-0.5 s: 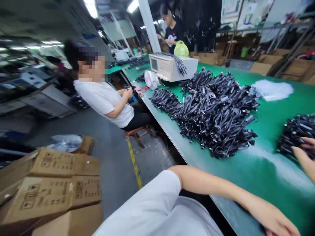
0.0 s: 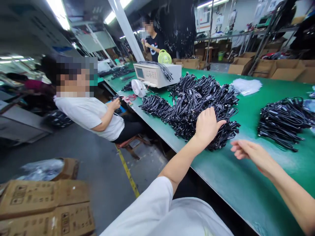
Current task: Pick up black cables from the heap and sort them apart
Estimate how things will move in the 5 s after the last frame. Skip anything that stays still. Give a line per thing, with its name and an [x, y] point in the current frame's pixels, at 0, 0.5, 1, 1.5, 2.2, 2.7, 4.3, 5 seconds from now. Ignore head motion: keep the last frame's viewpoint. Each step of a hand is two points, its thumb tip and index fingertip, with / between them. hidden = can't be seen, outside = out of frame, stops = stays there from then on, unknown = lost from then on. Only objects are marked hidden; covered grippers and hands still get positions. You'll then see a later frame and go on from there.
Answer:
bunch of black cables: hidden [227, 129] [237, 128] [278, 183] [289, 188] [278, 183] [288, 185] [292, 183]
left hand: [226, 122]/[214, 108] [215, 128]/[215, 120] [228, 145]/[236, 145] [264, 172]/[256, 158] [270, 165]/[271, 162] [266, 165]/[270, 161] [278, 167]/[267, 161] [277, 166]/[268, 162]
right hand: [237, 140]/[232, 144] [222, 132]/[222, 135] [229, 129]/[226, 133] [270, 179]/[261, 168] [281, 183]/[274, 180] [274, 183]/[268, 175] [274, 187]/[274, 182] unknown

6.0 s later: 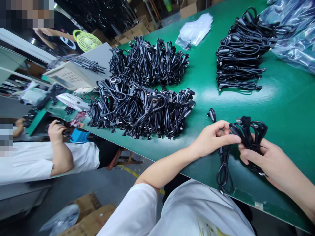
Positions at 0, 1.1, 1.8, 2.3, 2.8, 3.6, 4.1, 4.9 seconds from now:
bunch of black cables: [250, 143] [252, 144] [246, 151] [251, 154] [239, 156] [259, 149] outside outside
left hand: [246, 139]/[233, 136] [240, 138]/[237, 123] [245, 141]/[235, 138] [242, 143]/[237, 130] [228, 125]/[234, 118] [225, 119]/[231, 115] [257, 162]/[246, 147] [261, 173]/[251, 141]
right hand: [239, 151]/[240, 146] [250, 140]/[242, 145] [241, 146]/[243, 140] [251, 141]/[246, 141] [231, 158]/[225, 157] [244, 148]/[235, 141] [276, 130]/[273, 124] [282, 138]/[289, 134]

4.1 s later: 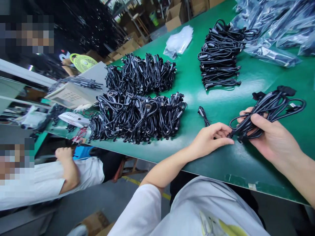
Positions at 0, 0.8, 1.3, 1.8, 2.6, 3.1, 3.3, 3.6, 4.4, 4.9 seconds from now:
bunch of black cables: [266, 113] [274, 119] [269, 116] [271, 117] [275, 119] [272, 106] [254, 82] [242, 66] [214, 28] [214, 28]
coiled black cable: [205, 121] [205, 121] [205, 121] [205, 121] [205, 121] [205, 121] [205, 121] [206, 124] [208, 128] [202, 121]
left hand: [238, 145]/[231, 134] [242, 152]/[233, 128] [236, 140]/[235, 134] [233, 135]/[234, 133] [249, 149]/[239, 150] [236, 140]/[236, 140] [226, 132]/[224, 128] [217, 124]/[213, 121] [223, 124]/[213, 125] [224, 124]/[216, 121]
right hand: [248, 114]/[248, 111] [252, 120]/[258, 117] [244, 120]/[248, 111] unknown

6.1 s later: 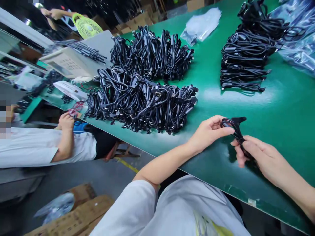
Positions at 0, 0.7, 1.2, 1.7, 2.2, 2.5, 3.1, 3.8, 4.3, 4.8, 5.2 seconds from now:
coiled black cable: [240, 138] [240, 141] [259, 135] [285, 130] [288, 126] [275, 31] hidden hidden hidden hidden hidden
bunch of black cables: hidden hidden hidden hidden hidden hidden [182, 103] [182, 103] [179, 101] [210, 113] [259, 134]
left hand: [238, 130]/[230, 124] [235, 131]/[227, 120] [245, 143]/[238, 134] [249, 155]/[242, 144] [245, 148]/[243, 139] [247, 148]/[248, 143] [248, 147]/[249, 144] [165, 110]/[145, 93] [166, 110]/[149, 91] [204, 145]/[199, 117] [226, 149]/[214, 144]
right hand: [240, 142]/[233, 145] [242, 142]/[233, 149] [259, 133]/[251, 132] [283, 127]/[278, 124] [284, 126]/[271, 120] [272, 45]/[273, 34] [223, 88]/[221, 94] [187, 115]/[187, 117] [196, 125]/[197, 121] [190, 130]/[189, 122] [246, 135]/[240, 133]

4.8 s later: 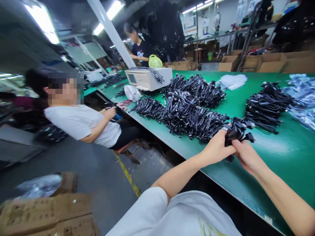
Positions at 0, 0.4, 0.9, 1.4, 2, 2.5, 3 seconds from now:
bunch of black cables: [237, 134] [272, 163] [271, 165] [268, 166] [268, 167] [266, 168] [264, 167]
coiled black cable: hidden [248, 155] [227, 145] stops
left hand: [237, 148]/[234, 132] [249, 158]/[239, 155] [266, 152]/[258, 145] [260, 144]/[260, 142] [261, 146]/[260, 145] [265, 153]/[259, 147] [264, 153]/[257, 146]
right hand: [229, 137]/[223, 135] [263, 155]/[258, 155] [261, 162]/[259, 159] [262, 161]/[258, 157] [260, 161]/[257, 156] unknown

